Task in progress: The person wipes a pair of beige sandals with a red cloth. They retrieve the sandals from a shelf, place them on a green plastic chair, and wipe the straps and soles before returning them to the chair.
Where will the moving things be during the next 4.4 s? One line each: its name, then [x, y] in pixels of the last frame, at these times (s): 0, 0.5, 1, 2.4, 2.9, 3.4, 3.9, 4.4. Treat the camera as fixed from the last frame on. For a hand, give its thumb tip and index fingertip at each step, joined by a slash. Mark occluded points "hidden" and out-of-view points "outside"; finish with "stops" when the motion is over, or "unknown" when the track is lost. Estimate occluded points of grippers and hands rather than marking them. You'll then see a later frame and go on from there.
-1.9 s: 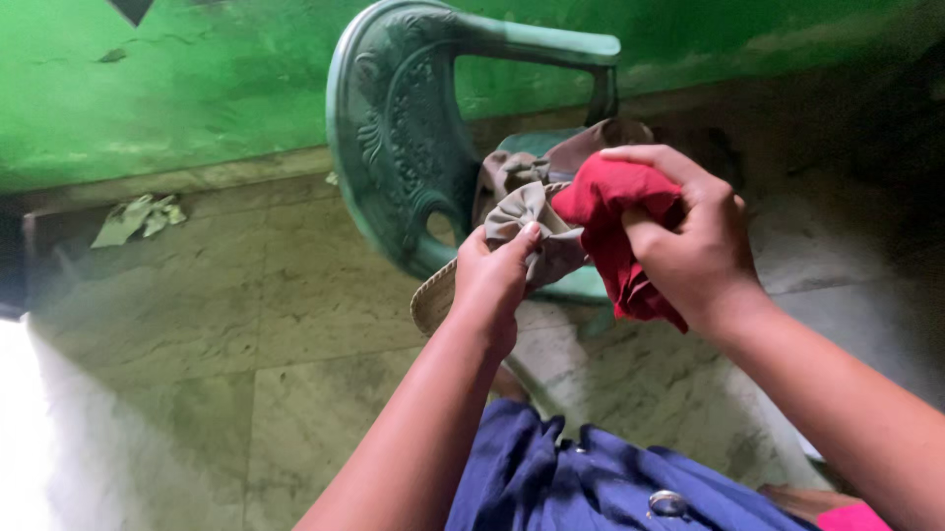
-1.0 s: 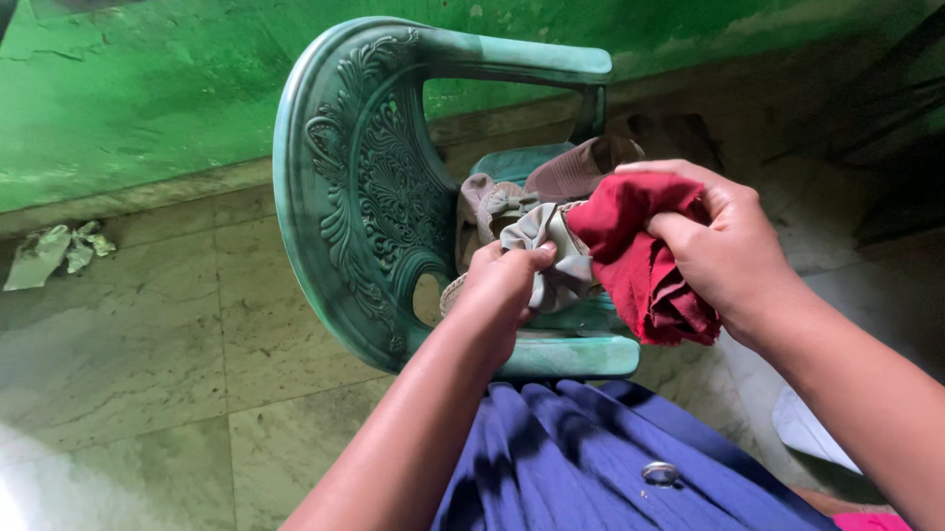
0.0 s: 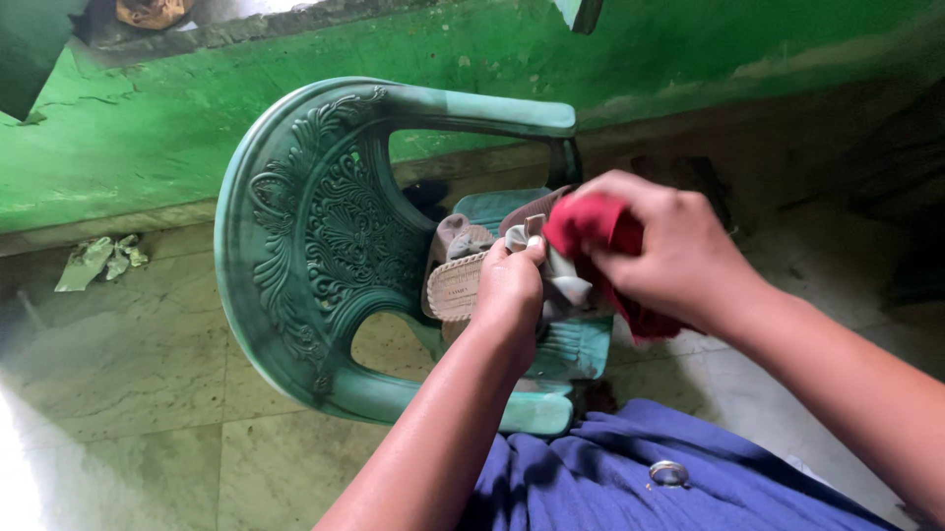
beige sandal with bow: [527, 273] [530, 250] [522, 248] [529, 198] [527, 205] [530, 202] [525, 206] [511, 212]
red cloth: [613, 251] [651, 245] [590, 226] [640, 200] [615, 187] [643, 192] [586, 221] [609, 216]
left hand: [538, 238]/[548, 233] [532, 218]/[542, 207] [543, 222]/[550, 199] [549, 180]/[562, 165] [547, 186]/[561, 167] [546, 186]/[559, 167] [536, 189]/[545, 170] [519, 188]/[527, 174]
right hand: [590, 253]/[575, 205] [649, 231]/[600, 219] [567, 237]/[551, 188] [641, 186]/[598, 171] [598, 189]/[573, 153] [625, 147]/[613, 110] [581, 226]/[557, 194] [593, 210]/[560, 190]

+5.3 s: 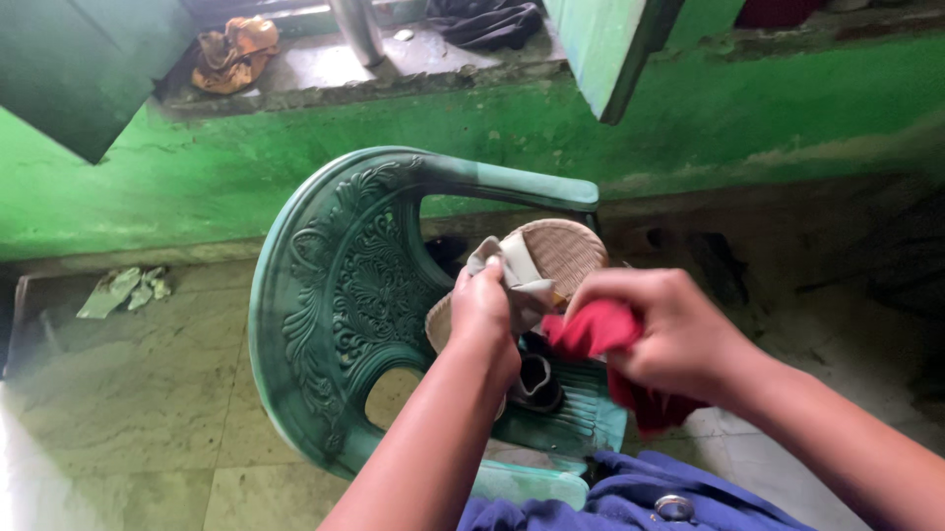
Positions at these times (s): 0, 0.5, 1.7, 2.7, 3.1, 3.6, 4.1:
beige sandal with bow: [514, 283] [518, 298] [530, 286] [519, 283] [521, 302] [510, 301] [516, 294]
red cloth: [613, 342] [589, 290] [630, 277] [617, 324] [569, 310] [587, 339] [558, 299]
left hand: [495, 257]/[502, 249] [570, 291]/[550, 259] [545, 283]/[535, 253] [518, 275]/[520, 266] [532, 294]/[532, 272] [506, 290]/[509, 281] [532, 289]/[526, 262]
right hand: [602, 341]/[568, 316] [577, 285]/[554, 238] [619, 256]/[599, 217] [596, 338]/[577, 299] [564, 322]/[530, 272] [597, 354]/[552, 318] [556, 307]/[519, 256]

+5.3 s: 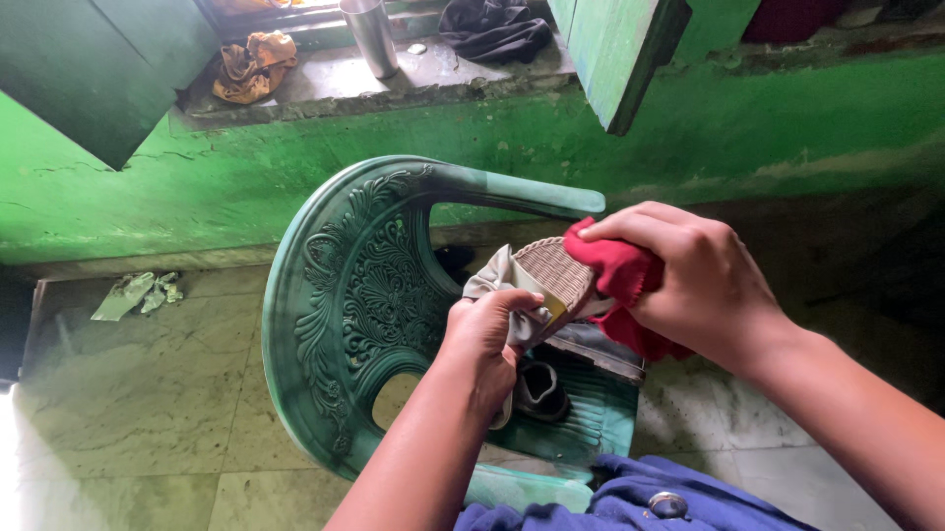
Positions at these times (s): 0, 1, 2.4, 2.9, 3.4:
beige sandal with bow: [523, 296] [521, 316] [545, 311] [548, 267] [571, 308]
red cloth: [623, 283] [602, 301] [623, 317] [645, 292] [649, 354]
left hand: [536, 298]/[527, 281] [566, 300]/[555, 273] [595, 328]/[594, 287] [575, 328]/[579, 275] [592, 363]/[595, 302]
right hand: [611, 278]/[587, 235] [598, 302]/[565, 256] [619, 317]/[584, 272] [646, 264]/[622, 222] [633, 320]/[606, 280]

